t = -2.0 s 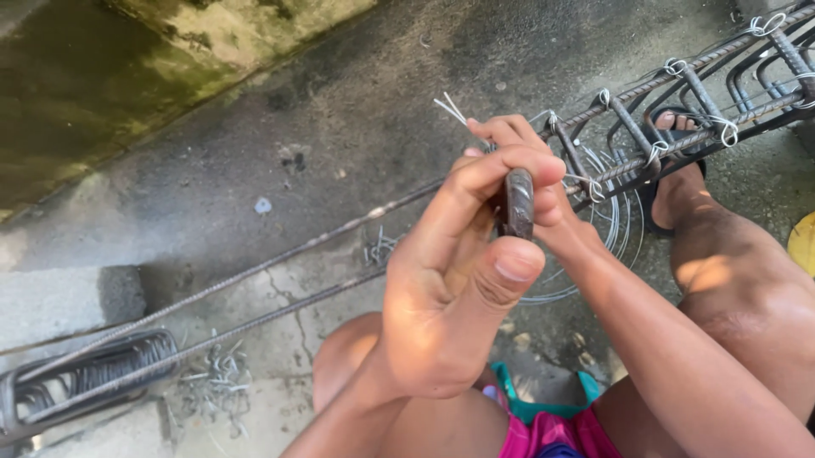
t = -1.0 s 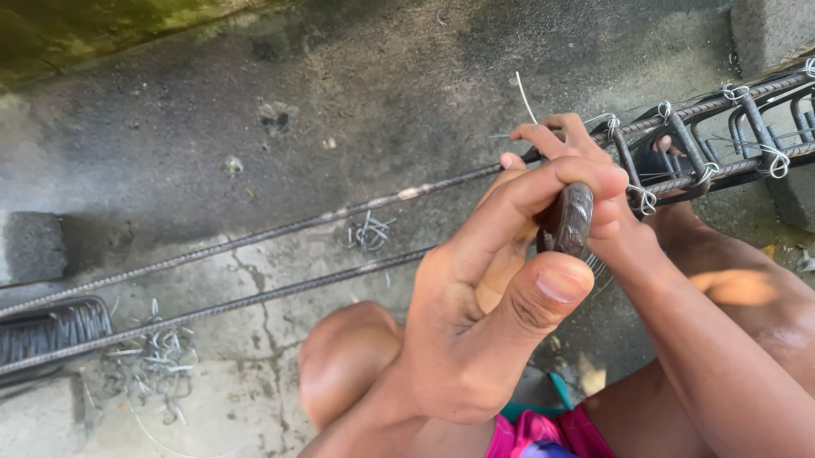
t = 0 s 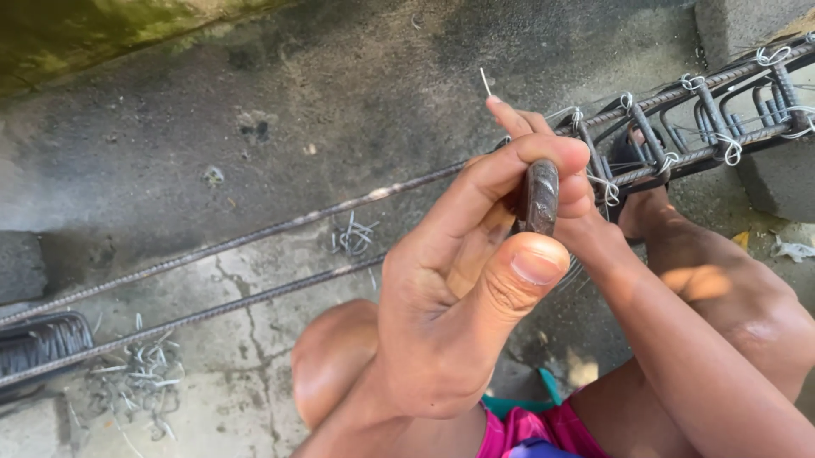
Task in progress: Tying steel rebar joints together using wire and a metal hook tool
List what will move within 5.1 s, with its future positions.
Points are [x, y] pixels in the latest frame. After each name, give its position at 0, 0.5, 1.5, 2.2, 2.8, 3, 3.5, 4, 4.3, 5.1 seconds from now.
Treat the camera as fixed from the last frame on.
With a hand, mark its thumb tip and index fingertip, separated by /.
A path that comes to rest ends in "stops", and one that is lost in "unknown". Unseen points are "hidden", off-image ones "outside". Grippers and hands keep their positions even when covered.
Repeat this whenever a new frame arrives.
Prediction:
steel hook tool with loop handle: [540, 197] [544, 206] [550, 195] [566, 148] [583, 170] [476, 142] [524, 194] [479, 181] [490, 178] [405, 237]
short silver tie wire: [490, 94] [497, 105] hidden [494, 123] stops
left hand: [552, 256]/[563, 153] [553, 261]/[586, 163] [565, 253]/[581, 158] [571, 173]/[560, 91] [578, 182]/[590, 150] [545, 139]/[524, 125] [581, 207]/[576, 189] [555, 202]/[555, 188] [563, 189]/[551, 172] [402, 258]/[421, 263]
right hand: [494, 174]/[494, 107] [470, 185]/[455, 130] [480, 203]/[465, 134] [500, 173]/[491, 139] [431, 262]/[433, 252] [442, 265]/[459, 267] [471, 216]/[489, 190] [469, 225]/[466, 217] [467, 224]/[465, 216] [520, 230]/[534, 248]

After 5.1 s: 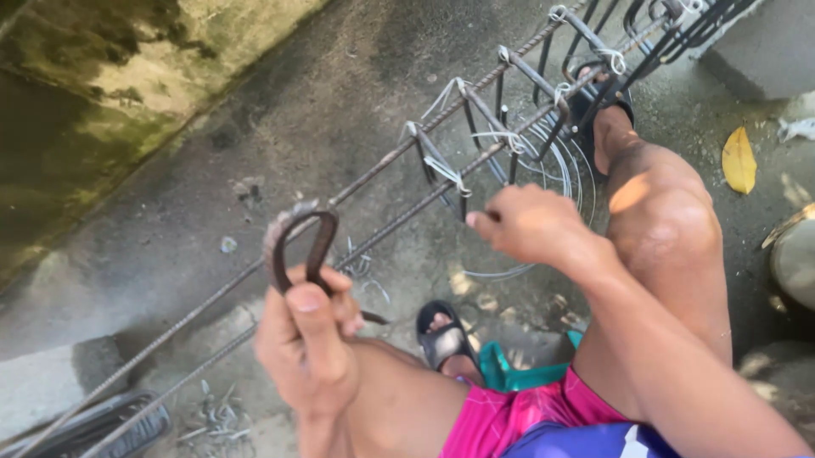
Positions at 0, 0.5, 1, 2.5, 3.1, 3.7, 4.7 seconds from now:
steel hook tool with loop handle: [312, 270] [354, 342] [329, 287] [340, 258] [338, 250] [359, 266] [374, 194]
left hand: [306, 289]/[340, 286] [274, 337]/[300, 358] [215, 284]/[283, 292] [282, 262]/[287, 307] [208, 245]/[258, 280] [278, 335]/[327, 259] [321, 116]/[377, 225]
right hand: [475, 219]/[500, 231] [443, 169]/[454, 167] [444, 171]/[458, 173] [447, 173]/[459, 180] [451, 166]/[460, 172] [451, 160]/[466, 168] [453, 177]/[457, 169]

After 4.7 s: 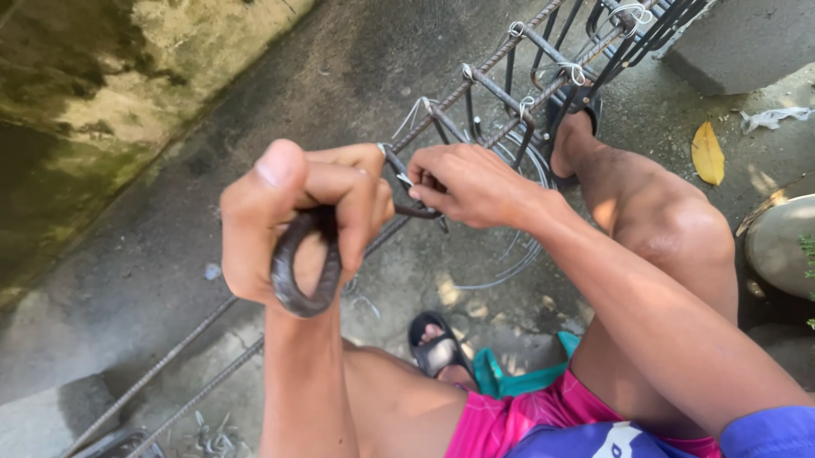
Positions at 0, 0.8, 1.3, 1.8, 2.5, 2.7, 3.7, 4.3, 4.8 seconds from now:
steel hook tool with loop handle: [344, 223] [236, 208] [258, 227] [323, 255] [325, 262] [294, 291] [269, 271] stops
folded silver tie wire: [410, 186] [415, 202] [412, 192] [416, 191] [416, 194] [421, 190] [425, 182] [432, 199] [432, 236]
left hand: [278, 163]/[346, 260] outside/[167, 215] [230, 277]/[233, 255] [261, 153]/[283, 160] [297, 184]/[280, 176] [299, 177]/[287, 166] [399, 175]/[391, 181] [350, 194]/[350, 198] [369, 242]/[376, 235]
right hand: [423, 194]/[426, 186] [428, 198]/[425, 185] [421, 189]/[424, 186] [424, 185]/[424, 178] [425, 189]/[425, 183] [430, 186]/[430, 178] [435, 214]/[428, 205] [433, 207]/[439, 209] [432, 226]/[428, 232]

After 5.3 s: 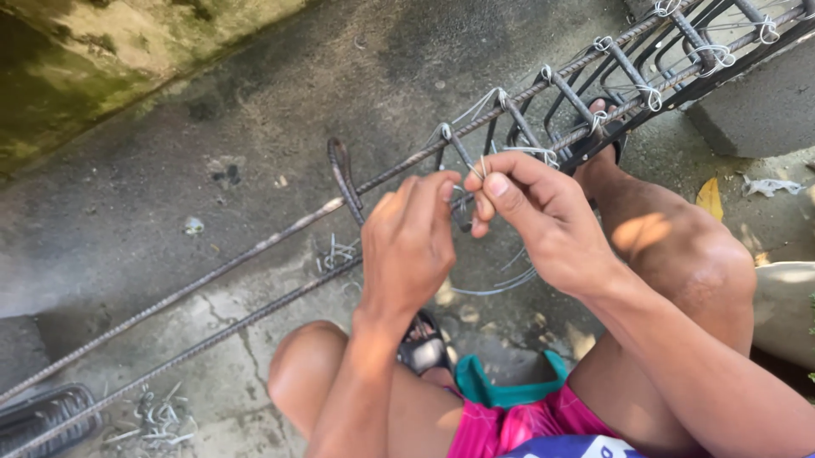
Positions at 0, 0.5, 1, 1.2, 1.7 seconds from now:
folded silver tie wire: [474, 184] [462, 232] [494, 246] [462, 203] hidden
left hand: [448, 190]/[461, 178] [448, 193]/[465, 205] [452, 204]/[466, 192] [462, 211]/[460, 206] [459, 231]/[462, 229]
right hand: [492, 178]/[468, 188] [482, 295]/[458, 295] [473, 212]/[469, 237] [480, 199]/[475, 218] [474, 215]/[483, 244]

